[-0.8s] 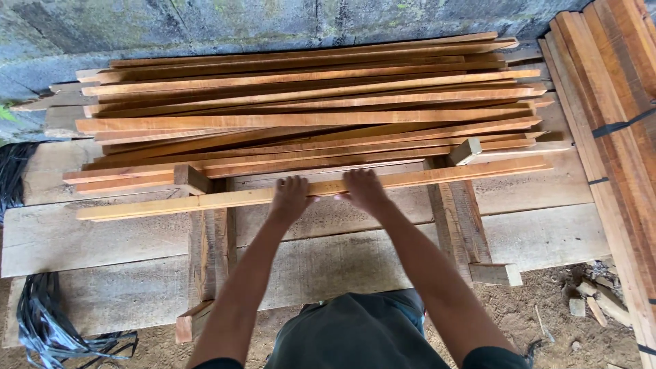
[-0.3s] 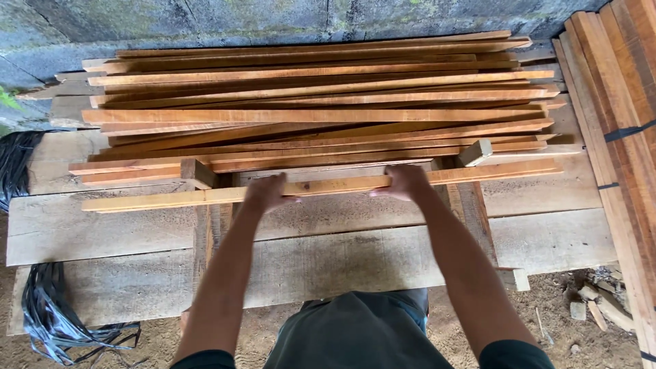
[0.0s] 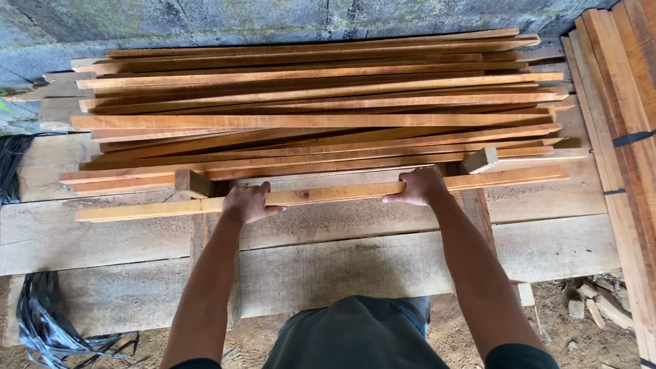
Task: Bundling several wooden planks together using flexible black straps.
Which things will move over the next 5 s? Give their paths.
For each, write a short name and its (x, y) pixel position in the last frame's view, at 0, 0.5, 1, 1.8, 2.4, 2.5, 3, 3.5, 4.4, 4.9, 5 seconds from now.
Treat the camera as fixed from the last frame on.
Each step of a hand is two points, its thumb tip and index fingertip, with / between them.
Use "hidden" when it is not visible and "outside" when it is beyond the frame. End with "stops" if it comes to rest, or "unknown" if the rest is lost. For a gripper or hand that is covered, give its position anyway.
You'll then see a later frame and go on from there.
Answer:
long orange-brown wooden plank: (313, 154) (313, 154) (313, 154) (318, 157) (318, 157) (319, 157) (326, 158) (324, 160) (327, 183) (331, 221) (330, 221)
left hand: (279, 213)/(262, 198) (274, 184)/(268, 187) (262, 160)/(255, 150) (264, 162)/(259, 144) (273, 164)/(259, 153) (274, 165)/(259, 153) (273, 167)/(260, 146) (274, 167)/(262, 157) (278, 198)/(259, 180) (288, 232)/(274, 218) (287, 234)/(275, 219)
right hand: (386, 202)/(403, 188) (392, 178)/(398, 177) (387, 155)/(401, 141) (394, 149)/(402, 138) (390, 152)/(405, 134) (389, 153)/(404, 138) (392, 163)/(409, 140) (386, 158)/(404, 146) (405, 184)/(419, 165) (388, 225)/(397, 209) (389, 227)/(397, 210)

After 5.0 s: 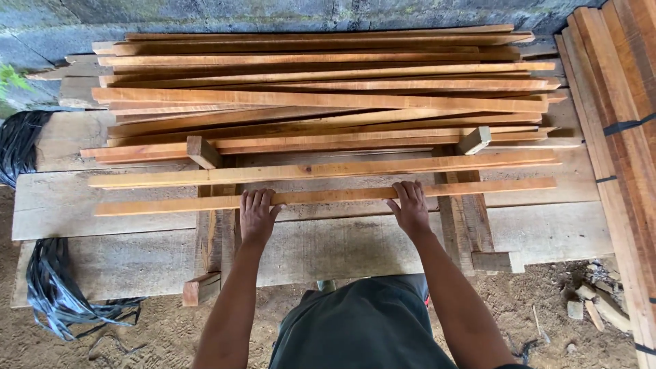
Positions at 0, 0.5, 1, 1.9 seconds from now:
long orange-brown wooden plank: (327, 195) (326, 194) (327, 181) (324, 182)
left hand: (284, 206)/(273, 191) (263, 203)/(262, 191) (259, 190)/(258, 182) (269, 190)/(270, 182)
right hand: (384, 200)/(393, 184) (395, 198)/(403, 184) (395, 182)/(401, 173) (386, 183)/(395, 176)

